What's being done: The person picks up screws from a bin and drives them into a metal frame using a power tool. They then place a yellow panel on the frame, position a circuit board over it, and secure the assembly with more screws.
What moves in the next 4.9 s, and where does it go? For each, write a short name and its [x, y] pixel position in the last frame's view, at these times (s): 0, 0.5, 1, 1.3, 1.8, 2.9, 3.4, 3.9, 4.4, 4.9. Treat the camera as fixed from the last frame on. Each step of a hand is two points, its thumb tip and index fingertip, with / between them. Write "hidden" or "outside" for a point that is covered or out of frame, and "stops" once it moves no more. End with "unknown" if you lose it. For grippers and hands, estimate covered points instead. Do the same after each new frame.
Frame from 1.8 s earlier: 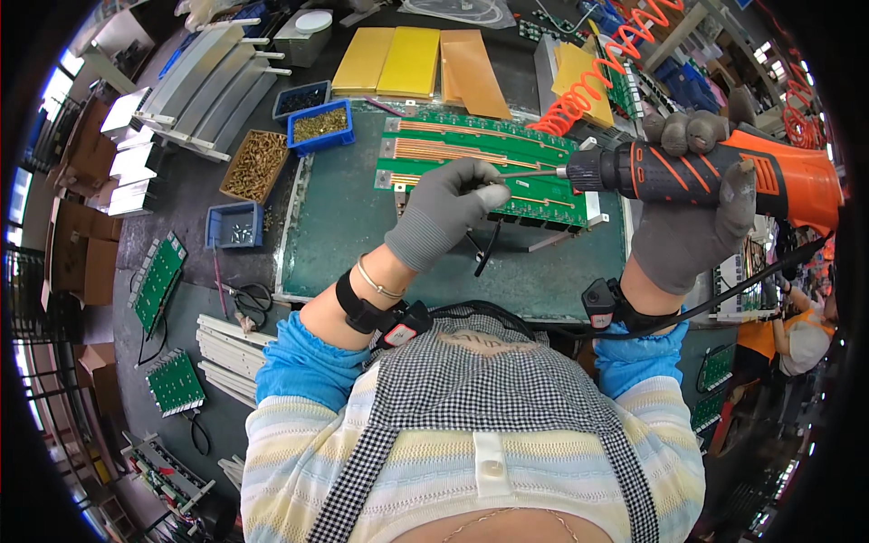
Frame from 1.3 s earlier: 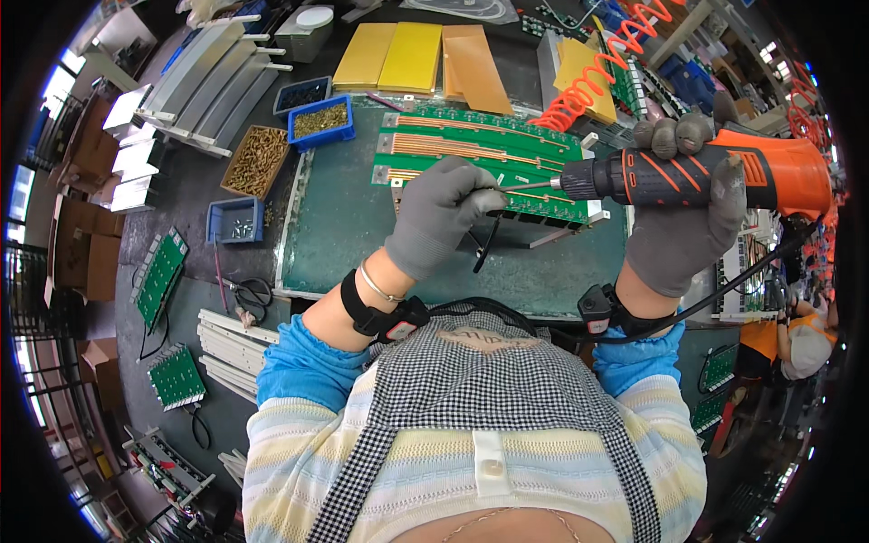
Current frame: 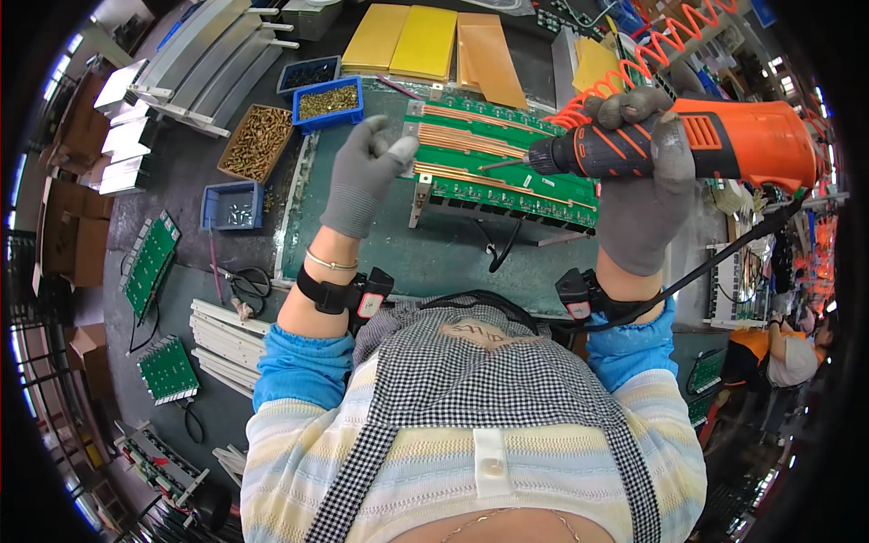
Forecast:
orange and black electric screwdriver: [675, 147] [669, 161] [649, 177] [619, 149] [589, 67] [642, 42] [642, 91] [645, 100] [663, 104] [659, 110]
left hand: [411, 141]/[386, 119] [401, 132]/[421, 133] [397, 137]/[428, 136] [390, 140]/[431, 135] [408, 148]/[439, 150] [413, 116]/[426, 111] [450, 148]/[435, 138] [458, 150]/[440, 135] [470, 149]/[448, 132] [471, 150]/[450, 135]
right hand: [676, 124]/[644, 100] [599, 164]/[648, 53] [599, 224]/[642, 63] [533, 186]/[574, 79] [538, 134]/[528, 40] [689, 31]/outside [707, 87]/[665, 14] [687, 90]/[658, 30] [705, 94]/[678, 46] [704, 101]/[675, 56]

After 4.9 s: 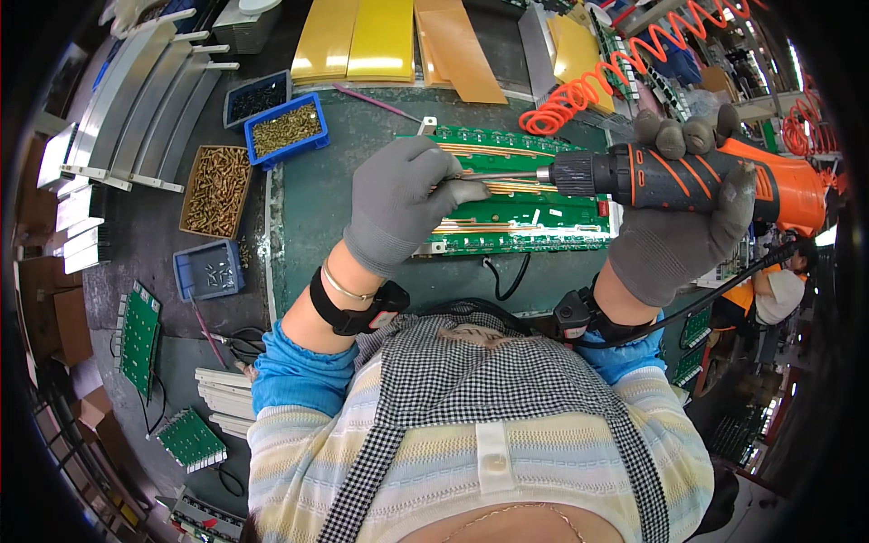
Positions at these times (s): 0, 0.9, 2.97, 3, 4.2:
orange and black electric screwdriver: [695, 181] [693, 181] [616, 32] [607, 29] [762, 258]
left hand: [473, 193]/[449, 179] [474, 190]/[450, 180] [358, 157]/[373, 157] [359, 157]/[373, 157] [598, 226]/[572, 189]
right hand: [748, 194]/[717, 113] [736, 182]/[711, 117] [607, 69]/[559, 65] [605, 64]/[556, 62] [793, 275]/[790, 218]

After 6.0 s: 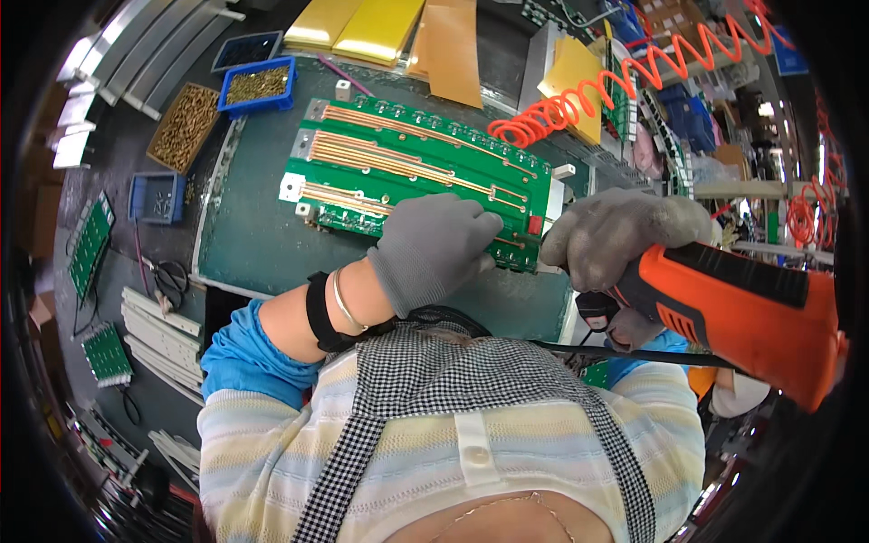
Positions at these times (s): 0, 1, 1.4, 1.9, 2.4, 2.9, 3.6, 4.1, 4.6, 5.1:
orange and black electric screwdriver: [706, 299] [683, 319] [707, 223] [724, 309] [704, 317] [698, 301] [398, 253] [361, 267] [485, 193] [679, 274]
thin pink pointed tool: [141, 258] [141, 258] [141, 258] [141, 258] [141, 258] [141, 258] [141, 258] [141, 258] [141, 258] [148, 229]
left hand: [476, 260]/[484, 227] [472, 253]/[477, 221] [472, 252]/[475, 219] [481, 224]/[493, 188] [511, 233]/[523, 232] [300, 265]/[308, 248] [213, 209]/[244, 214] [207, 218]/[246, 213] [165, 199]/[194, 190] [140, 241]/[146, 246]
right hand: [603, 333]/[634, 218] [584, 352]/[629, 218] [665, 266]/[638, 195] [750, 344]/[764, 273] [734, 349]/[750, 280] [715, 323]/[725, 264] [428, 319]/[475, 40] [334, 315]/[442, 47] [568, 207]/[523, 98] [731, 325]/[733, 237]

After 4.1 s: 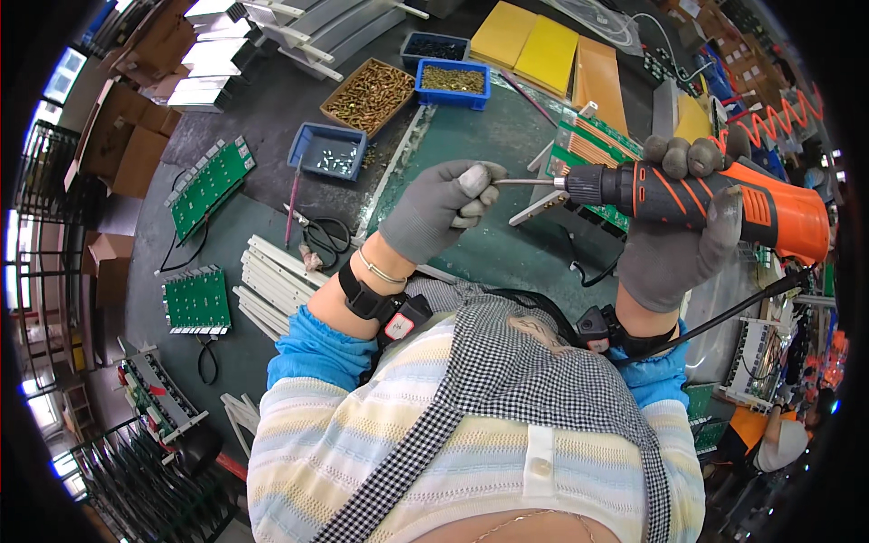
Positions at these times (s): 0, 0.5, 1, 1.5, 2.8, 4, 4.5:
orange and black electric screwdriver: [703, 201] [717, 189] [780, 249] [781, 338] [767, 325] [777, 325] [776, 305]
thin pink pointed tool: [293, 204] [293, 204] [304, 180] [626, 222] [708, 255] [721, 193] [671, 210]
left hand: [478, 165]/[499, 175] [379, 144]/[407, 147] [285, 192]/[294, 197] [601, 222]/[597, 208] [689, 253]/[687, 248] [704, 203]/[681, 192] [663, 192]/[655, 179]
right hand: [731, 201]/[731, 126] [754, 196]/[732, 150] [805, 272]/[801, 228] [800, 357]/[803, 335] [781, 335]/[783, 318] [790, 334]/[794, 309] [781, 305]/[791, 266]

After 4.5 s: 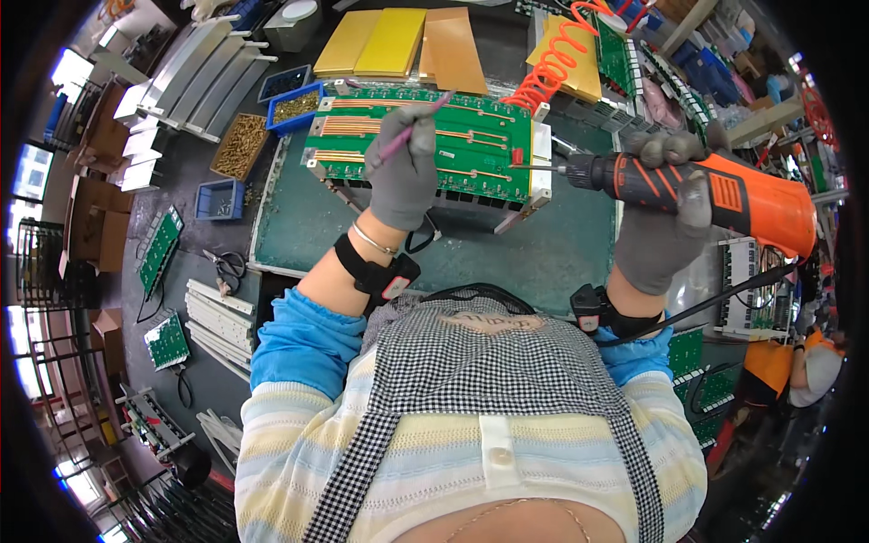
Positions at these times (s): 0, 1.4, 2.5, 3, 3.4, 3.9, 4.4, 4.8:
orange and black electric screwdriver: [695, 193] [597, 64] [581, 25] [616, 67] [579, 41] [629, 65] [627, 114] [580, 129]
thin pink pointed tool: [409, 133] [402, 139] [248, 151] hidden hidden hidden hidden hidden
left hand: [429, 119]/[428, 110] [432, 121]/[431, 113] [245, 135]/[260, 122] [265, 209]/[267, 201] [276, 188]/[284, 187] [301, 180]/[304, 174] [287, 189]/[289, 180] [283, 180]/[290, 169]
right hand: [698, 186]/[704, 123] [525, 168]/[477, 34] [548, 79]/[534, 55] [569, 100]/outside [561, 74]/[547, 56] [609, 56]/[606, 47] [687, 109]/outside [642, 177]/outside

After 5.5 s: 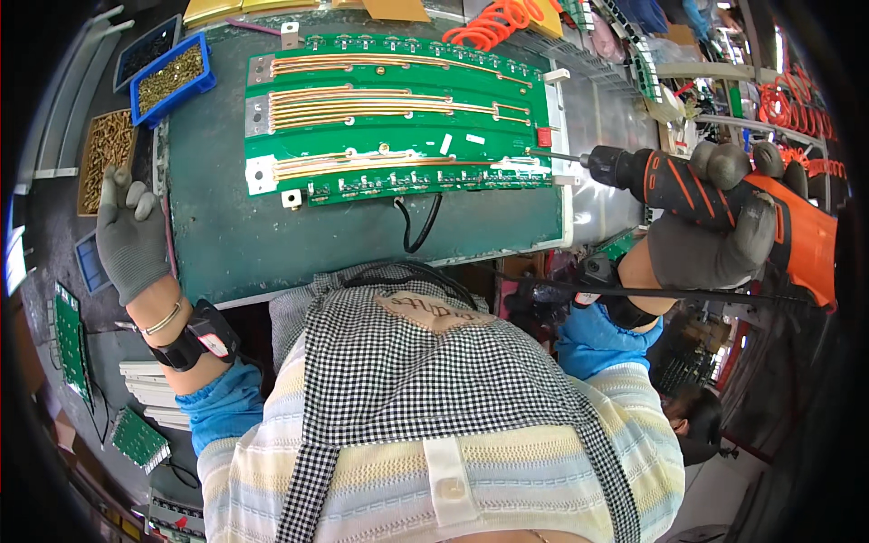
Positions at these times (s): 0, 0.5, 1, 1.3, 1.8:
orange and black electric screwdriver: [720, 204] [727, 261] [729, 256] stops
left hand: [109, 183]/[115, 165] [110, 249]/[105, 172] [515, 161]/[524, 126] [513, 163]/[512, 132] [510, 169]/[506, 136]
right hand: [761, 228]/[796, 172] [741, 304]/[805, 225] [746, 288]/[785, 214] [735, 274]/[767, 191] [735, 274]/[774, 191]

